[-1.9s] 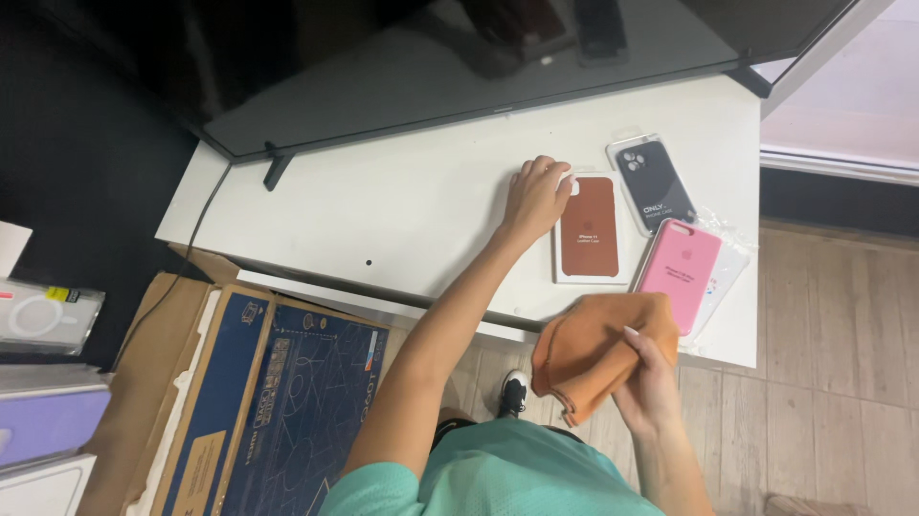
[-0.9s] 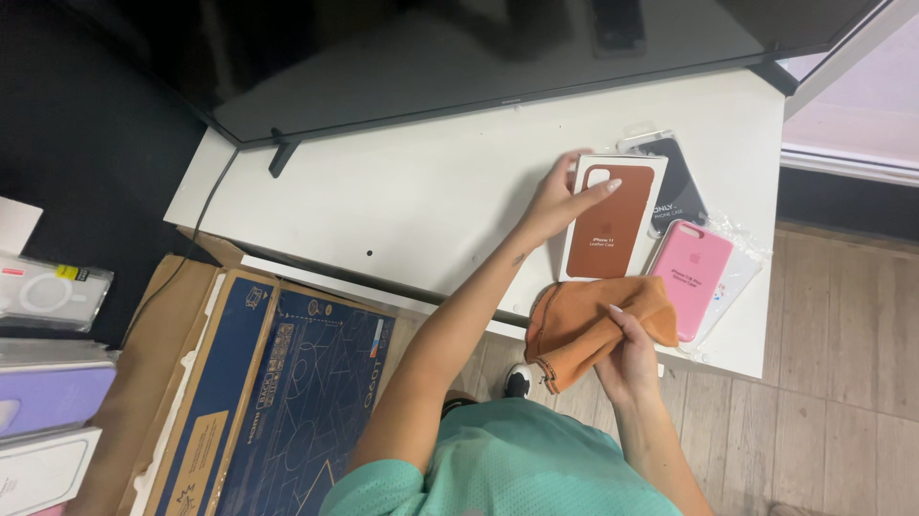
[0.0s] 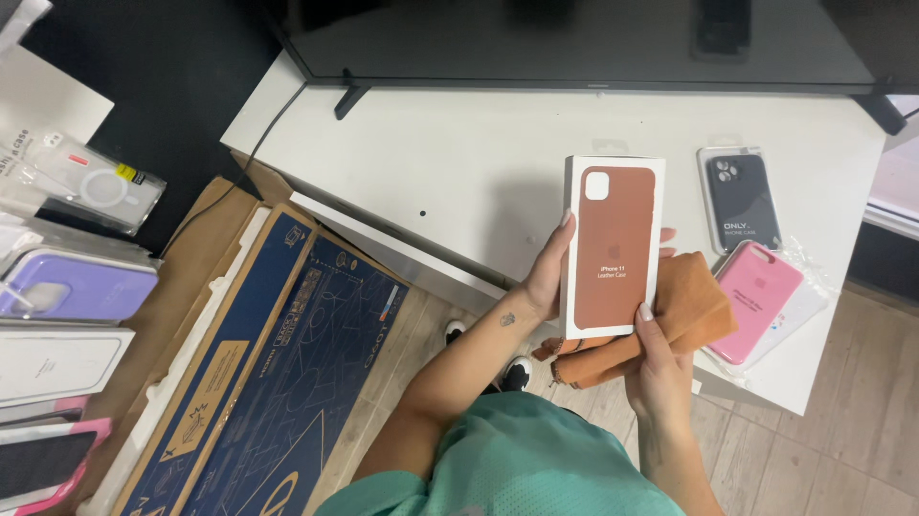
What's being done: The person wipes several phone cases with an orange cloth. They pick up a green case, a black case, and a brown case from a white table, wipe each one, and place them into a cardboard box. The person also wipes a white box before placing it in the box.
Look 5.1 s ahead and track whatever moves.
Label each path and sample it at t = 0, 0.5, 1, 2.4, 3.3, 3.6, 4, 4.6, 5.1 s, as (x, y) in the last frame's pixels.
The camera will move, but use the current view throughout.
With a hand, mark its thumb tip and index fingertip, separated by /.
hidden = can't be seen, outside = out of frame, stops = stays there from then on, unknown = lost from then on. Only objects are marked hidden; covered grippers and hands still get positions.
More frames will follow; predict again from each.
brown iPhone case in white box: (613, 248) (624, 237) (653, 278) (595, 231) (603, 277) (602, 289) (588, 260) (606, 251) (599, 258)
orange cloth: (672, 318) (598, 317) (637, 264) (600, 341) (657, 327) (668, 321) (652, 316) (597, 323) (642, 258)
left hand: (574, 210)/(658, 218) (566, 208)/(638, 230) (620, 250)/(671, 265) (562, 271)/(614, 200) (601, 341)/(595, 260) (605, 348)/(604, 273) (607, 314)/(593, 243) (585, 248)/(624, 245) (587, 266)/(600, 204)
right hand: (648, 307)/(651, 281) (575, 366)/(602, 309) (602, 287)/(620, 241) (584, 342)/(582, 311) (675, 343)/(657, 291) (685, 311)/(654, 288) (674, 299)/(666, 245) (579, 354)/(581, 325) (612, 257)/(616, 224)

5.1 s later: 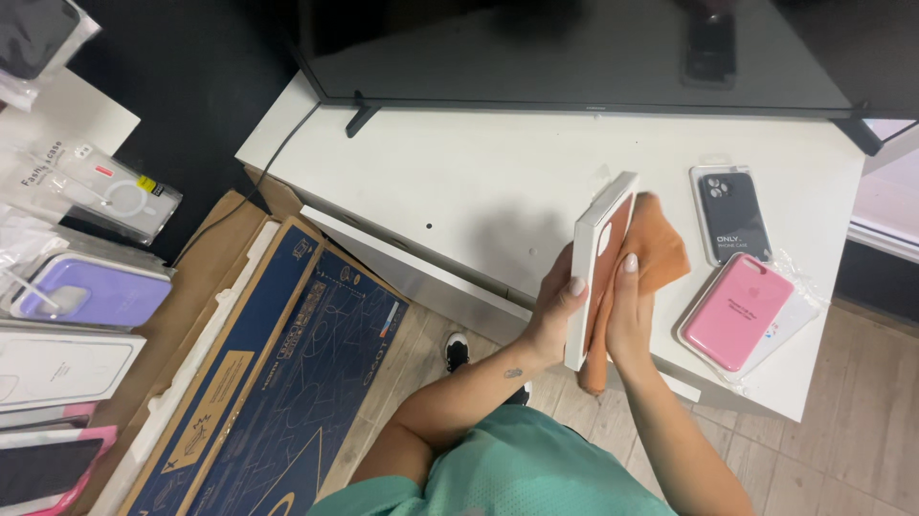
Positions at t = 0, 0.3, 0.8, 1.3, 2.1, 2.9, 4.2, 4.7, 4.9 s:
brown iPhone case in white box: (600, 268) (598, 250) (570, 249) (586, 275) (559, 257) (552, 246) (391, 301) (292, 401) (255, 432)
orange cloth: (640, 268) (635, 315) (593, 322) (590, 261) (599, 274) (559, 358) (474, 357) (388, 408) (351, 434)
left hand: (590, 273)/(600, 218) (564, 230)/(564, 185) (599, 255)/(557, 190) (552, 253)/(591, 233) (569, 282)/(573, 219) (603, 291)/(500, 196) (372, 351)/(381, 342) (256, 442)/(273, 420) (201, 469)/(222, 445)
right hand: (613, 267)/(615, 237) (621, 288)/(634, 270) (568, 336)/(576, 299) (556, 285)/(557, 241) (556, 299)/(557, 261) (553, 318)/(562, 294) (436, 345)/(432, 322) (354, 421)/(348, 391) (318, 448)/(316, 416)

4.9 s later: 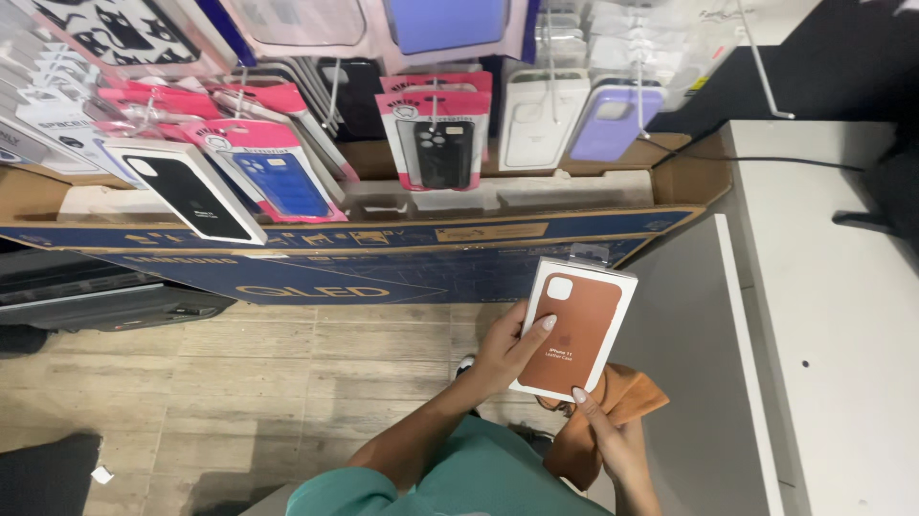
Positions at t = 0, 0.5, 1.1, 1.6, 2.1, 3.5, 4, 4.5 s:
brown iPhone case in white box: (572, 330) (470, 281) (384, 268) (323, 307) (265, 331) (133, 180) (140, 181) (132, 190)
orange cloth: (605, 414) (506, 349) (443, 314) (398, 330) (356, 344) (345, 302) (354, 302) (395, 309)
left hand: (550, 319)/(558, 314) (439, 266)/(452, 261) (343, 264)/(360, 259) (270, 314)/(293, 310) (223, 346)/(194, 335) (189, 172)/(101, 143) (205, 174)/(88, 149) (293, 248)/(278, 235)
right hand: (579, 390)/(586, 362) (479, 332)/(490, 308) (408, 315)/(412, 282) (367, 346)/(369, 316) (328, 361)/(319, 335) (323, 322)/(319, 300) (329, 321)/(331, 301) (365, 325)/(366, 304)

